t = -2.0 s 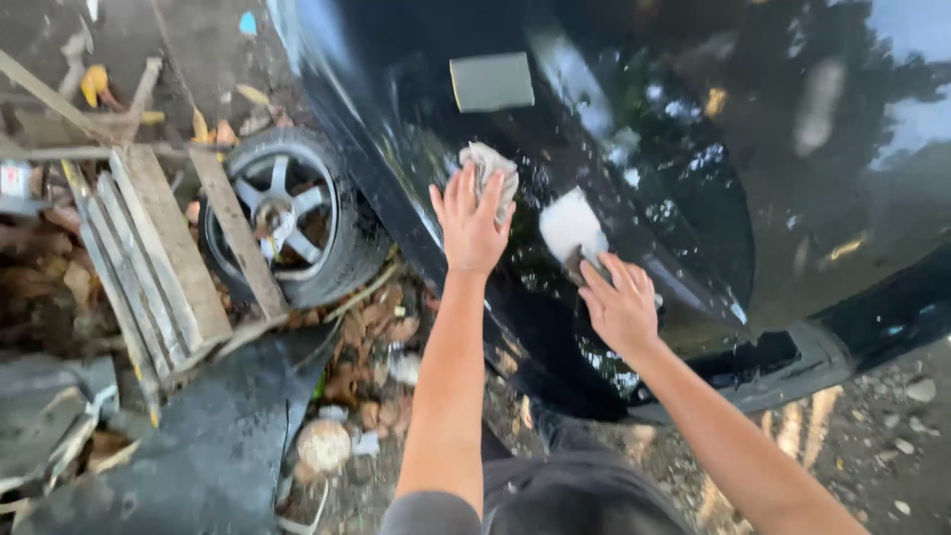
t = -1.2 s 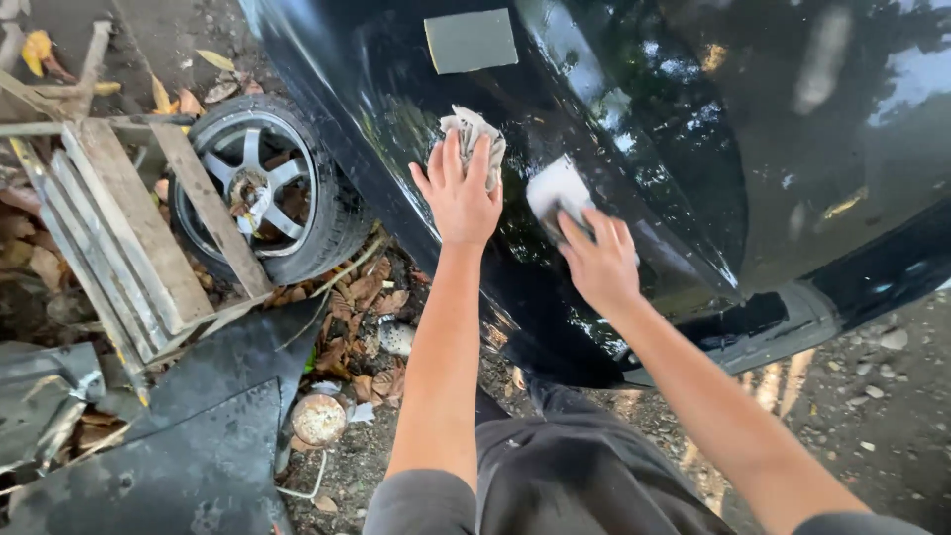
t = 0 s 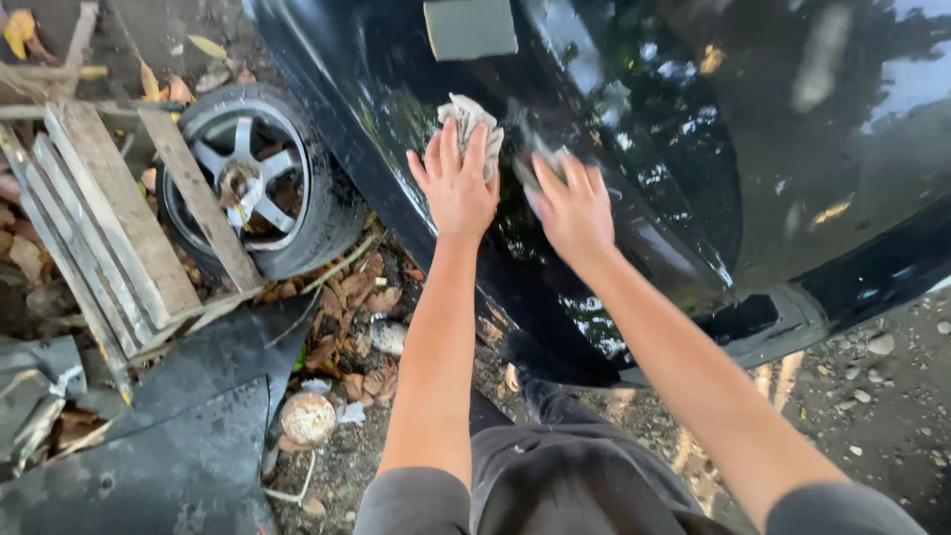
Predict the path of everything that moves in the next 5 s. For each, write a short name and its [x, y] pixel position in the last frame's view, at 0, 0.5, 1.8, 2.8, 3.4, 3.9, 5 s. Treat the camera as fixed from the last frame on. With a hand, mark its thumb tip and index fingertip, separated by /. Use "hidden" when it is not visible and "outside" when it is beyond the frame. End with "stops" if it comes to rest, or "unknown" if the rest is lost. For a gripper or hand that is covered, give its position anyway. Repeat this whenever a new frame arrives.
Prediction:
dark sanding block: [538, 166] [572, 213] [580, 223] [541, 192] [542, 168] [563, 211] [526, 175]
right hand: [540, 199]/[540, 159] [558, 226]/[559, 191] [567, 239]/[575, 199] [538, 219]/[545, 179] [544, 202]/[549, 160] [555, 226]/[559, 189] [526, 199]/[527, 157]

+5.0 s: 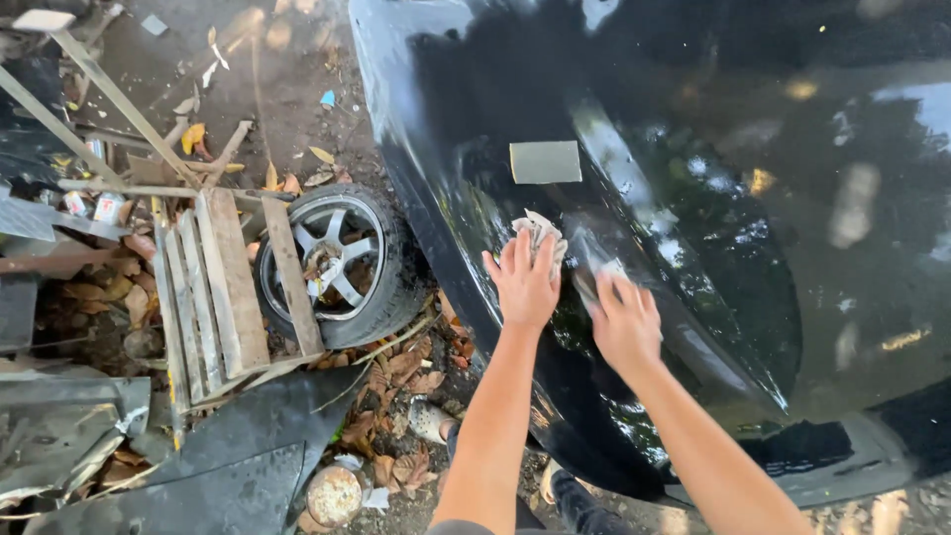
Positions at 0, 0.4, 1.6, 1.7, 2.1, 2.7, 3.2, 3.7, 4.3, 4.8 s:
dark sanding block: [597, 288] [601, 296] [632, 342] [613, 281] [631, 298] [607, 293] [617, 328] [616, 353] [606, 273] [605, 280]
right hand: [595, 310]/[600, 274] [598, 320]/[607, 289] [621, 349]/[630, 314] [612, 313]/[621, 280] [625, 323]/[640, 287] [607, 320]/[613, 282] [615, 338]/[619, 302] [613, 367]/[618, 330] [608, 312]/[618, 276] [607, 315]/[614, 276]

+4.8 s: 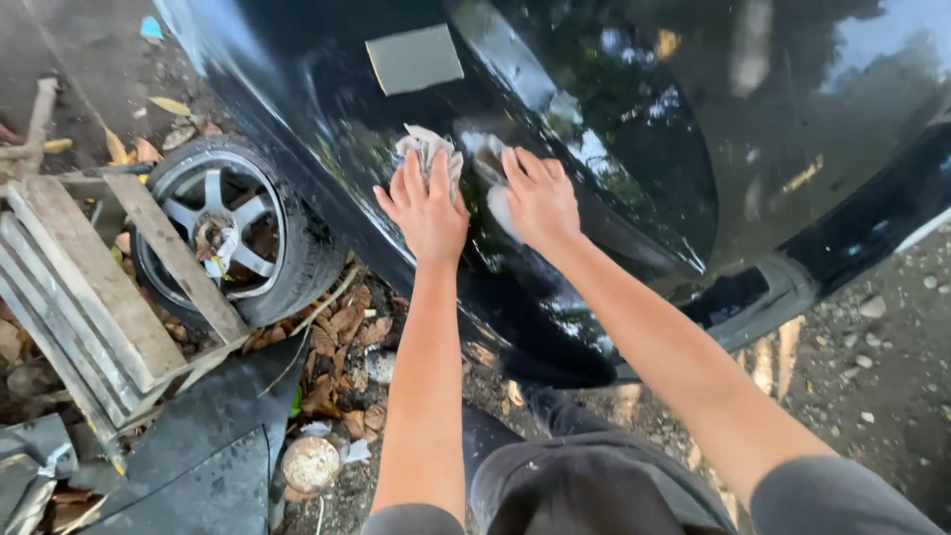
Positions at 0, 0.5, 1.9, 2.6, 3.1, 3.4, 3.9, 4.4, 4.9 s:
dark sanding block: [502, 166] [507, 194] [529, 234] [481, 160] [497, 176] [524, 206] [506, 179] [489, 155] [490, 168]
right hand: [513, 204]/[510, 160] [515, 222]/[512, 182] [529, 253]/[523, 215] [492, 197]/[493, 156] [514, 214]/[510, 172] [527, 237]/[528, 198] [512, 221]/[515, 179] [500, 196]/[497, 153] [504, 211]/[501, 165]

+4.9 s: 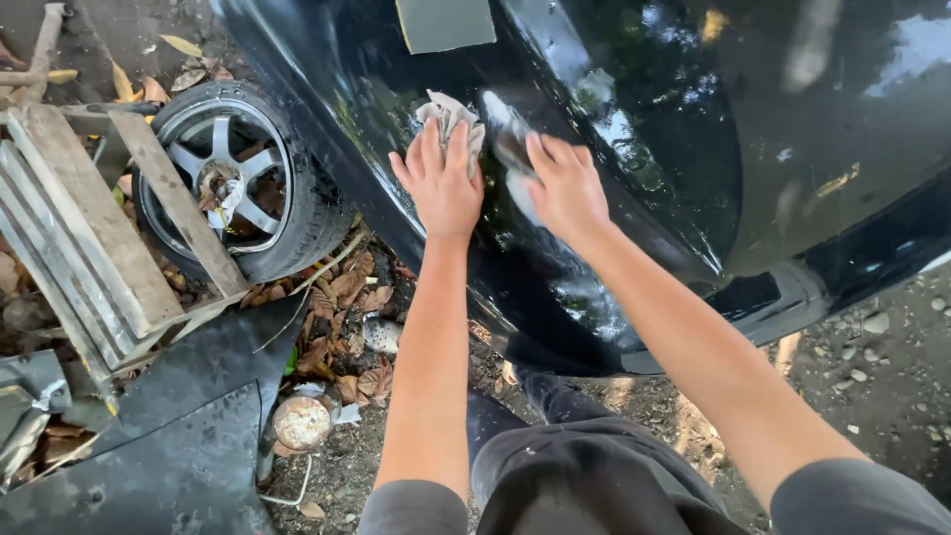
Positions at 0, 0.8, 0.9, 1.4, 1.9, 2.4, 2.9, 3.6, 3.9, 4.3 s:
crumpled light grey rag: [450, 126] [453, 129] [447, 131] [489, 119] [422, 116] [440, 122] [439, 125] [433, 120] [437, 140] [434, 134]
dark sanding block: [523, 155] [518, 133] [528, 186] [513, 211] [540, 214] [529, 184] [508, 144] [566, 220] [540, 196] [520, 153]
left hand: [472, 162]/[461, 125] [472, 164]/[460, 130] [472, 164]/[459, 132] [504, 133]/[481, 116] [457, 141]/[435, 112] [466, 155]/[451, 123] [469, 161]/[454, 128] [466, 162]/[449, 128] [467, 164]/[448, 132] [463, 168]/[446, 137]
right hand: [533, 200]/[535, 152] [524, 175]/[523, 128] [534, 209]/[534, 164] [516, 234]/[514, 197] [536, 228]/[534, 188] [532, 210]/[532, 168] [516, 187]/[519, 141] [558, 244]/[566, 202] [542, 226]/[544, 180] [533, 199]/[531, 153]

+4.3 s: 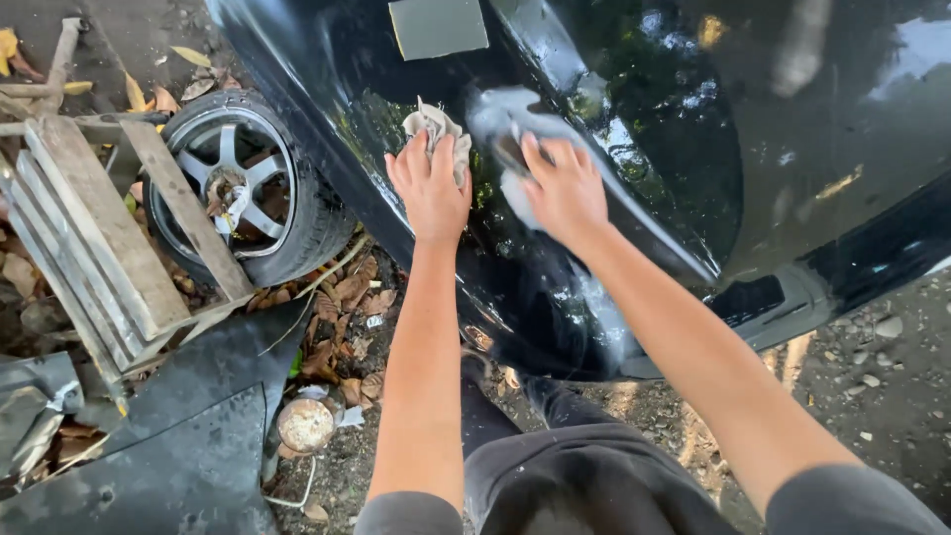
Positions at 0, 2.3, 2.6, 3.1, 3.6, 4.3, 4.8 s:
crumpled light grey rag: [437, 137] hidden [475, 204] [636, 181] [632, 101] [630, 98] [631, 89]
dark sanding block: [522, 156] hidden [544, 197] [548, 183] [489, 169] [455, 130] [487, 165]
left hand: [465, 171]/[449, 140] [496, 204]/[494, 200] [492, 226]/[481, 200] [586, 202]/[527, 175] [540, 161]/[496, 140] [495, 144]/[461, 117] [526, 172]/[499, 142]
right hand: [534, 202]/[532, 156] [526, 190]/[530, 170] [567, 194]/[569, 143] [627, 164]/[623, 143] [623, 112]/[617, 89] [616, 114]/[614, 81] [614, 105]/[616, 71]

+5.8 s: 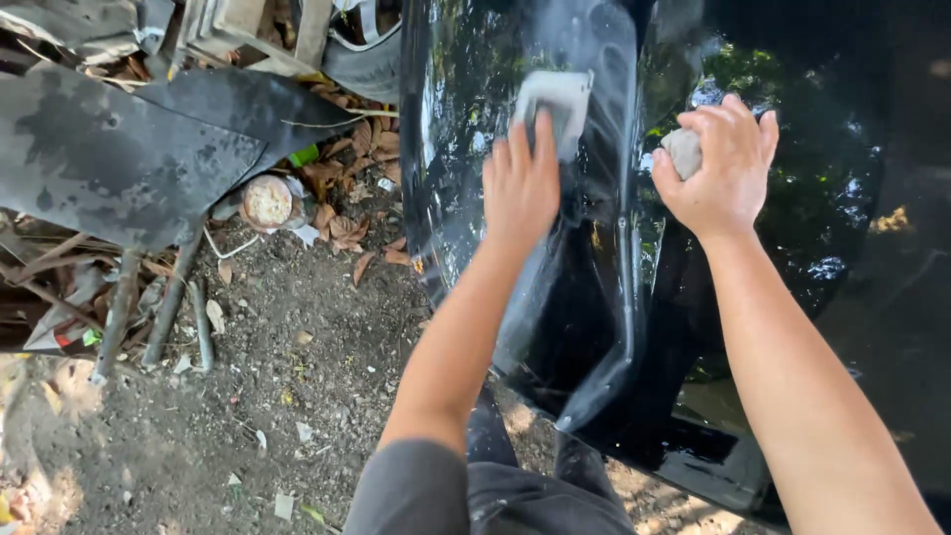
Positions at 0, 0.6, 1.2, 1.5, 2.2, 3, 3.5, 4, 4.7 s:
dark sanding block: [544, 137] [547, 85] [549, 145] [554, 128] [550, 48] [540, 53] [547, 93] [552, 166] [544, 75]
left hand: [545, 157]/[535, 110] [555, 113]/[546, 61] [555, 170]/[551, 122] [563, 155]/[555, 105] [564, 96]/[551, 43] [552, 99]/[545, 42] [560, 123]/[544, 69] [551, 188]/[546, 141] [549, 104]/[541, 49]

